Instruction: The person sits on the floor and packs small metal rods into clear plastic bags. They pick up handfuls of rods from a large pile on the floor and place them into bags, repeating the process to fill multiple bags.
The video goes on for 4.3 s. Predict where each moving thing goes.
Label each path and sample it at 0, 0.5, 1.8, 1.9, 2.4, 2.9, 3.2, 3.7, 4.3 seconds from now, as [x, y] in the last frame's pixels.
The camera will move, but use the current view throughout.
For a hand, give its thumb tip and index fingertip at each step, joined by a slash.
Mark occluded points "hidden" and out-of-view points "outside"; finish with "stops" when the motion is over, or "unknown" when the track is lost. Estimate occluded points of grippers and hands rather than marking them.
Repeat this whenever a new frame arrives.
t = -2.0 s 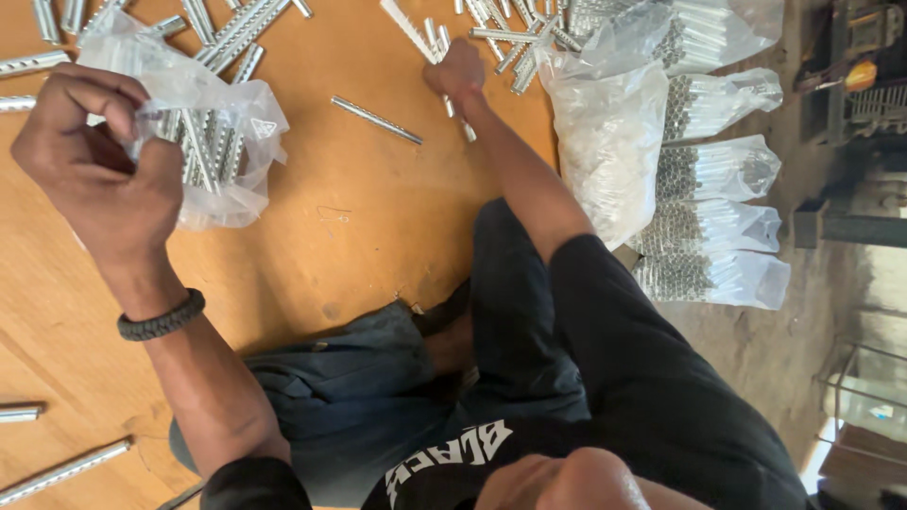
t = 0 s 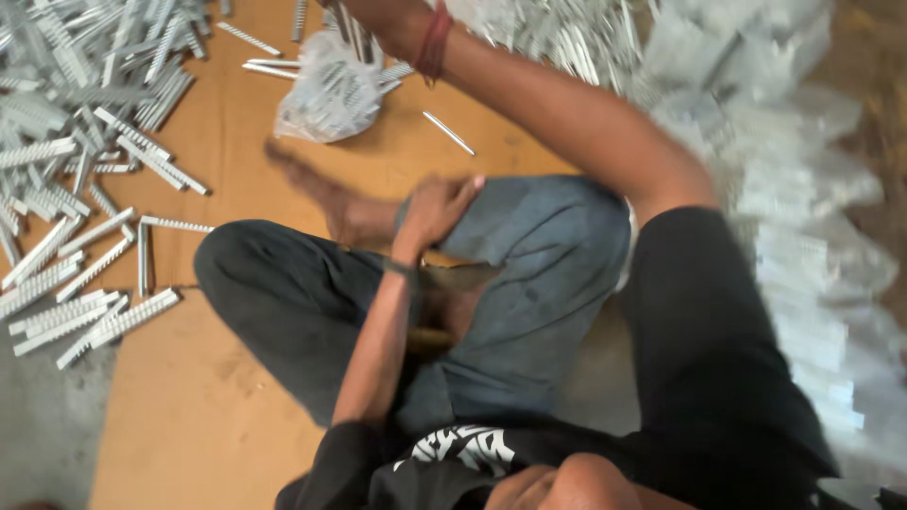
open clear plastic bag of rods: [333, 89] [333, 89] [333, 89] [333, 89] [331, 98] [318, 95] [313, 99] [338, 117] [388, 176]
bunch of perforated metal rods: [354, 25] [425, 116] [416, 173] [417, 174] [414, 173] [344, 106] hidden hidden hidden
left hand: [477, 182]/[464, 197] [471, 239]/[454, 247] [358, 158]/[338, 147] [340, 133]/[311, 127] [337, 124]/[314, 123] [326, 128]/[313, 115] [326, 129]/[313, 115] [288, 132]/[277, 130] [331, 174]/[336, 162]
right hand: outside/[321, 8] [394, 131]/[401, 125] [407, 189]/[406, 185] [404, 191]/[408, 184] [398, 189]/[404, 187] [326, 92]/[324, 108] [337, 113]/[342, 109] [397, 108]/[391, 108] [454, 167]/[441, 148]

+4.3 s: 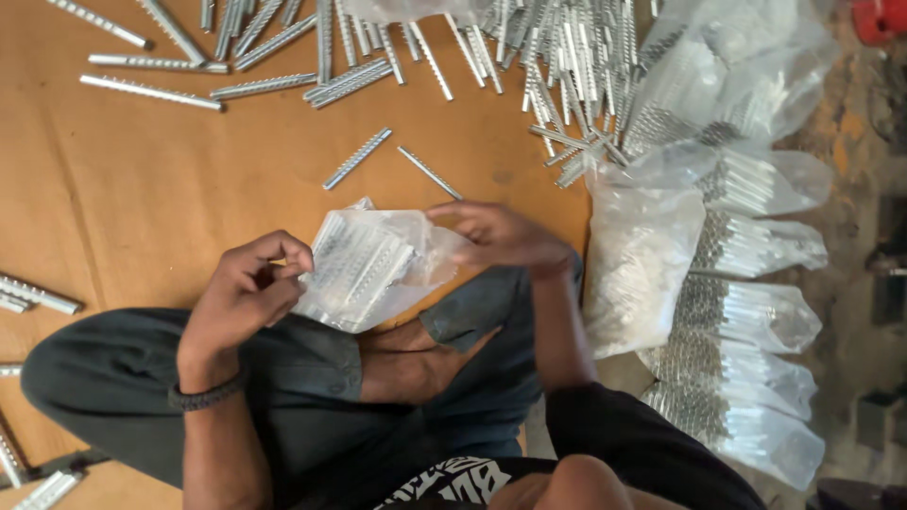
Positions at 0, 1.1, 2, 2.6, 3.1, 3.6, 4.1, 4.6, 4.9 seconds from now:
open clear plastic bag of rods: [371, 265] [365, 271] [365, 271] [365, 271] [365, 271] [365, 271] [365, 271] [365, 271] [344, 268]
bunch of perforated metal rods: hidden [389, 73] [501, 155] [497, 156] [503, 160] [519, 168] [474, 166] [468, 168] [498, 184]
left hand: [292, 286]/[300, 271] [255, 187]/[250, 186] [300, 198]/[296, 201] [306, 206]/[301, 207] [304, 204]/[298, 206] [298, 200]/[292, 203] [315, 198]/[306, 196] [377, 262]/[375, 248] [304, 229]/[303, 214]
right hand: [463, 253]/[441, 218] [387, 102]/[391, 72] [484, 150]/[505, 140] [472, 153]/[487, 149] [474, 157]/[488, 159] [490, 157]/[501, 158] [448, 159]/[459, 163] [440, 160]/[450, 160] [476, 179]/[482, 174]

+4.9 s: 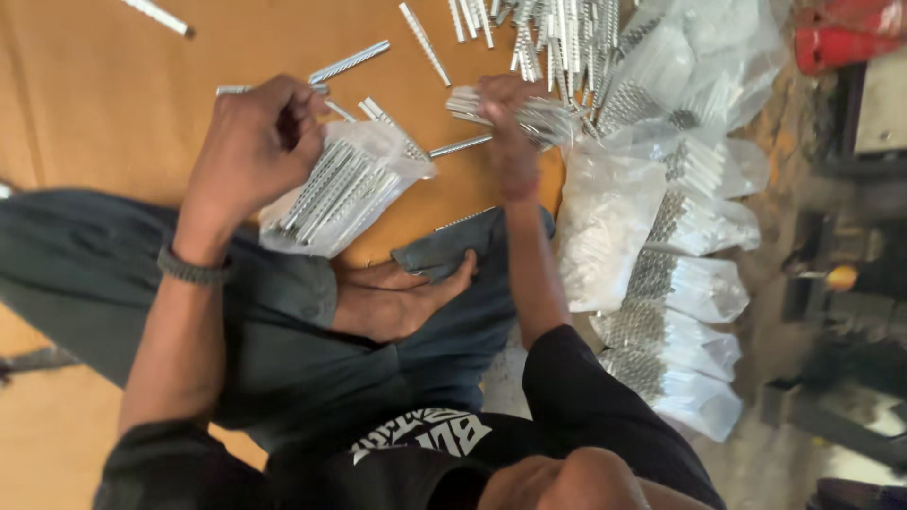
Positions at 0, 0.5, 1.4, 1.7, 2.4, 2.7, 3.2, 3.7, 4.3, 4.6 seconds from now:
bunch of perforated metal rods: [510, 113] [320, 211] hidden hidden hidden hidden hidden hidden hidden hidden
bunch of perforated metal rods: [390, 127] [390, 127] [377, 130] [403, 90] [465, 123] [458, 127] [451, 125] [447, 132] [503, 152] [391, 223]
left hand: [313, 128]/[313, 111] [317, 130]/[317, 101] [252, 74]/[242, 68] [254, 72]/[244, 64] [271, 78]/[263, 73] [275, 85]/[270, 83] [293, 97]/[285, 94] [297, 100]/[289, 97] [334, 126]/[325, 113] [337, 170]/[331, 154]
right hand: [490, 105]/[496, 102] [312, 208]/[292, 162] [379, 147]/[387, 128] [385, 91]/[380, 63] [445, 125]/[451, 110] [434, 126]/[445, 117] [422, 122]/[435, 120] [423, 123]/[430, 117] [486, 151]/[499, 149] [405, 243]/[370, 225]

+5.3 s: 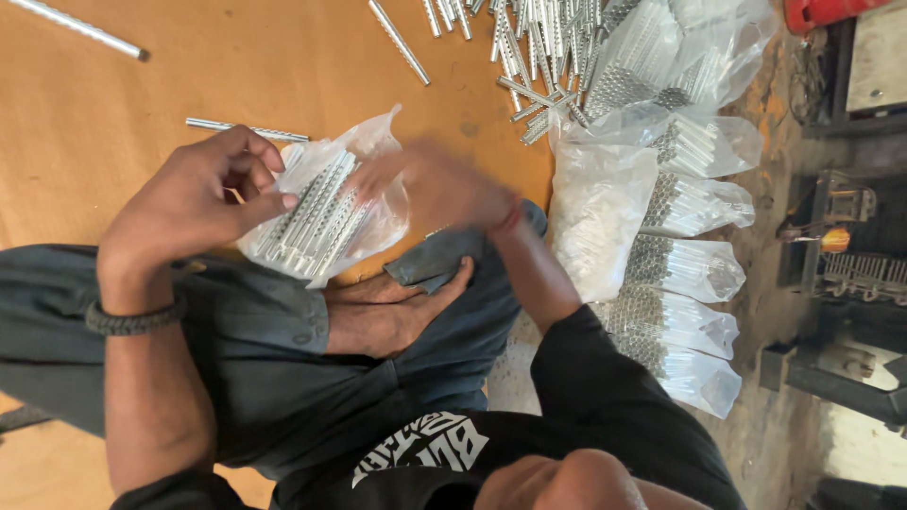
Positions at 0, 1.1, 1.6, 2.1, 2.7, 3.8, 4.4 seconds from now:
bunch of perforated metal rods: hidden outside [434, 104] [412, 121] [460, 193] hidden hidden
bunch of perforated metal rods: hidden hidden hidden hidden hidden [516, 46] [515, 91]
left hand: [279, 203]/[267, 173] [231, 81]/[220, 93] [242, 88]/[228, 96] [243, 102]/[232, 110] [304, 189]/[300, 156] [236, 101]/[238, 123] [236, 97]/[239, 123]
right hand: [389, 203]/[369, 187] [356, 15]/[379, 3] [401, 117]/[413, 103] [381, 120]/[395, 116] [405, 196]/[415, 183] [497, 56]/[521, 27] [494, 96]/[503, 81]

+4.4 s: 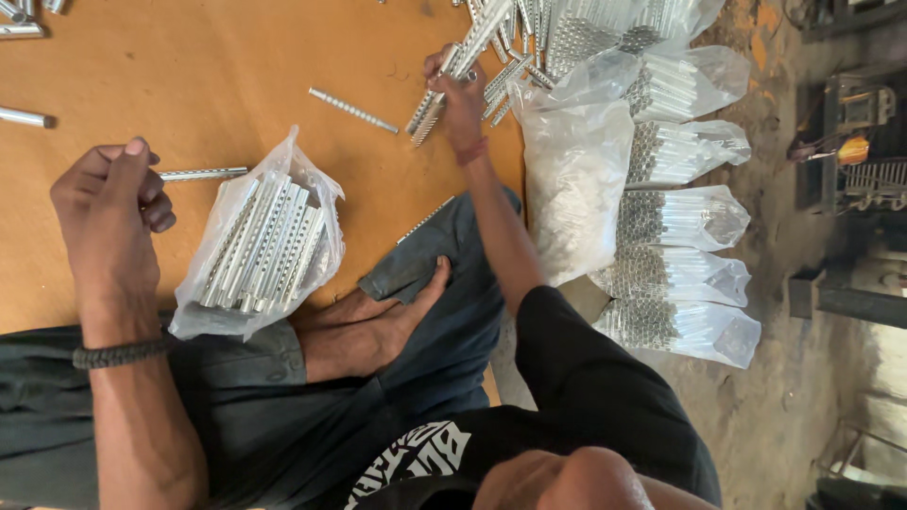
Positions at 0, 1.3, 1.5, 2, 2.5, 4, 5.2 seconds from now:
bunch of perforated metal rods: [456, 68] [398, 101] [384, 101] [354, 205] [394, 156] [248, 245] hidden
left hand: [134, 144]/[147, 170] [165, 145]/[167, 168] [171, 147]/[170, 171] [168, 142]/[170, 168] [166, 147]/[167, 170] [221, 228]/[203, 200] [217, 198]/[205, 185]
right hand: [435, 78]/[440, 60] [363, 103]/[378, 91] [345, 116]/[364, 115] [340, 233]/[356, 211] [361, 164]/[365, 154] [293, 268]/[239, 251] [392, 146]/[393, 141]

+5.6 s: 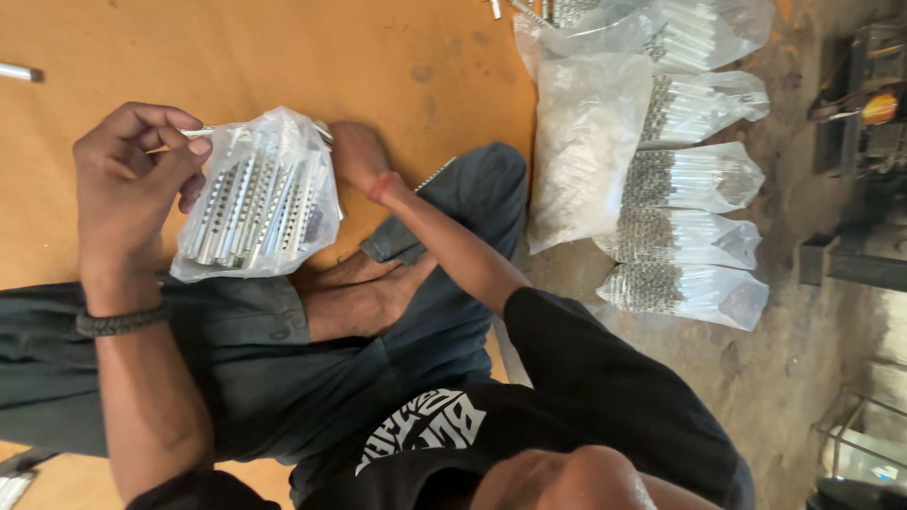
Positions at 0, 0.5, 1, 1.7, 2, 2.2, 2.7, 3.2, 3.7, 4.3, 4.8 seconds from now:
open clear plastic bag of rods: [259, 195] [259, 195] [259, 195] [259, 195] [259, 195] [245, 196] [235, 201] [226, 213] [238, 208] [248, 198] [317, 151]
bunch of perforated metal rods: [329, 137] [402, 93] [387, 96] [353, 89] [317, 97] [357, 75] [225, 231] [246, 192] hidden hidden hidden
left hand: [208, 146]/[196, 130] [206, 144]/[197, 132] [226, 162]/[209, 141] [248, 239]/[213, 176] [205, 199]/[185, 167] [172, 184]/[150, 156] [151, 156]/[135, 145] [188, 168]/[163, 156] [185, 250]/[163, 207] [213, 241]/[184, 207] [537, 329]/[576, 307]
right hand: [319, 149]/[329, 142] [368, 97]/[378, 86] [356, 98]/[366, 95] [337, 100]/[346, 85] [285, 105]/[287, 97] [328, 85]/[324, 84] [224, 245]/[207, 234] [296, 202]/[239, 192] [293, 189]/[240, 175] [304, 224]/[259, 192] outside/[420, 9]

